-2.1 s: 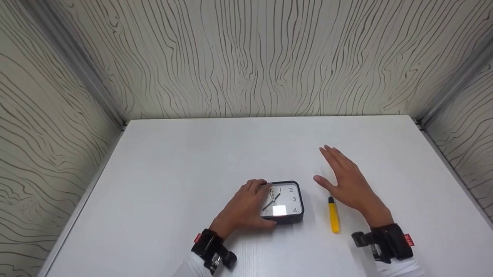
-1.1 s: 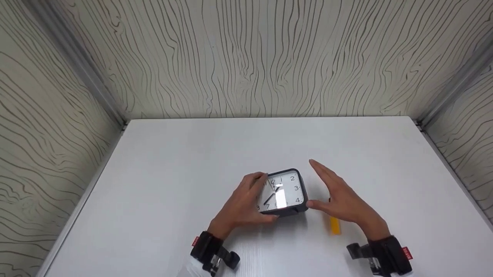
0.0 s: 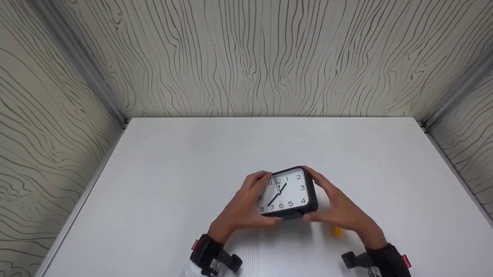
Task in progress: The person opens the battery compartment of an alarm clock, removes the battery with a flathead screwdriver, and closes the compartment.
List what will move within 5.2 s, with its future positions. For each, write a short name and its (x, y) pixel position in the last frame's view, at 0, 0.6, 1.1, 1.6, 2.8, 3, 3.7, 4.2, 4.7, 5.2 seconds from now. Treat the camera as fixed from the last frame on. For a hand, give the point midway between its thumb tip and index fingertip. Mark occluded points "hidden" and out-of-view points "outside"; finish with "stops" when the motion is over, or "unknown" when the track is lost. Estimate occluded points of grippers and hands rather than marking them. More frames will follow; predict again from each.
left hand: (283, 202) (285, 205) (286, 205) (293, 204) (293, 202) (290, 199) (291, 198) (291, 199) (288, 202) (278, 202)
right hand: (309, 199) (307, 199) (308, 198) (306, 199) (303, 199) (306, 201) (300, 210) (300, 209) (305, 207) (307, 209)

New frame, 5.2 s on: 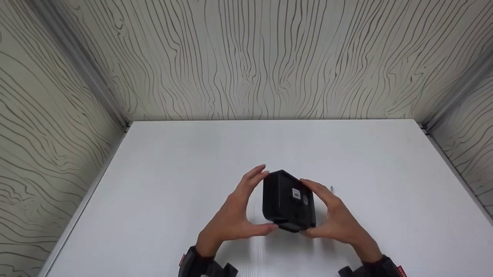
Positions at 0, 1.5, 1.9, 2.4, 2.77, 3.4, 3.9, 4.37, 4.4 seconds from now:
black alarm clock: (289, 201) (285, 208) (284, 210) stops
black battery cover: (297, 213) (285, 215) (284, 216) (283, 218) (284, 218) (283, 218) (283, 218) hidden hidden
left hand: (278, 205) (269, 210) (267, 213) (267, 215) (267, 216) (271, 217) (282, 219) stops
right hand: (307, 212) (303, 213) (300, 215) (299, 217) (299, 218) (296, 218) (292, 225) (289, 227) (288, 227)

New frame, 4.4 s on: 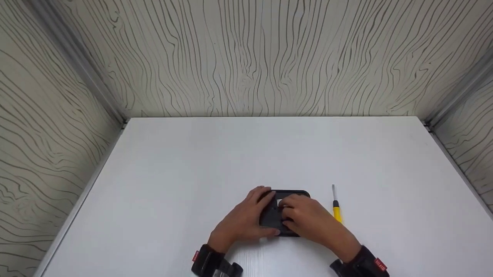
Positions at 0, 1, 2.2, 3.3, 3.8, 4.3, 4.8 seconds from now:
black battery cover: hidden hidden (282, 212) (317, 207) (359, 205) (364, 209) (366, 209)
right hand: (289, 227) (289, 226) (292, 226) (329, 217) (365, 216) (373, 219) (357, 219)

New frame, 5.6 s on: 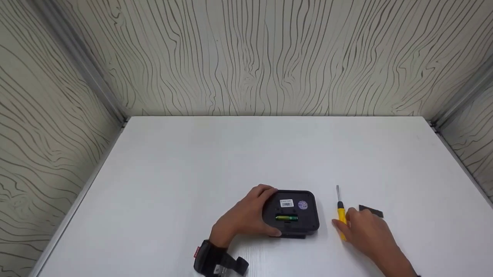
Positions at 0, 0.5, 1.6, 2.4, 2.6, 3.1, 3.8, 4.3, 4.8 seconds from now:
yellow-handled flathead screwdriver: (342, 215) (342, 214) (349, 200) (331, 207) (324, 209) (315, 209) (303, 203) (310, 208) (325, 210)
right hand: (347, 231) (352, 231) (358, 212) (339, 217) (329, 218) (320, 219) (310, 219) (312, 217) (331, 219)

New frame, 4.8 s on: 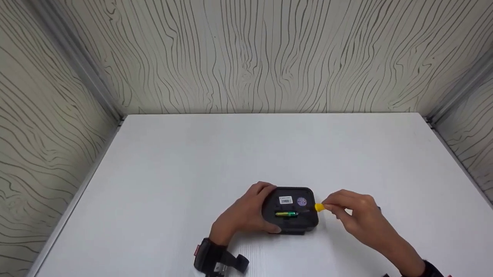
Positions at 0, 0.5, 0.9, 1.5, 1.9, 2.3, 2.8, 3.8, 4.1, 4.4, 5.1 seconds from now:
yellow-handled flathead screwdriver: (324, 206) (327, 207) (327, 203) (335, 201) (343, 198) (347, 204) (346, 209) (343, 215) stops
right hand: (330, 215) (335, 215) (336, 211) (344, 212) (352, 213) (355, 218) (354, 221) (349, 229) (349, 221) (346, 211) (344, 200)

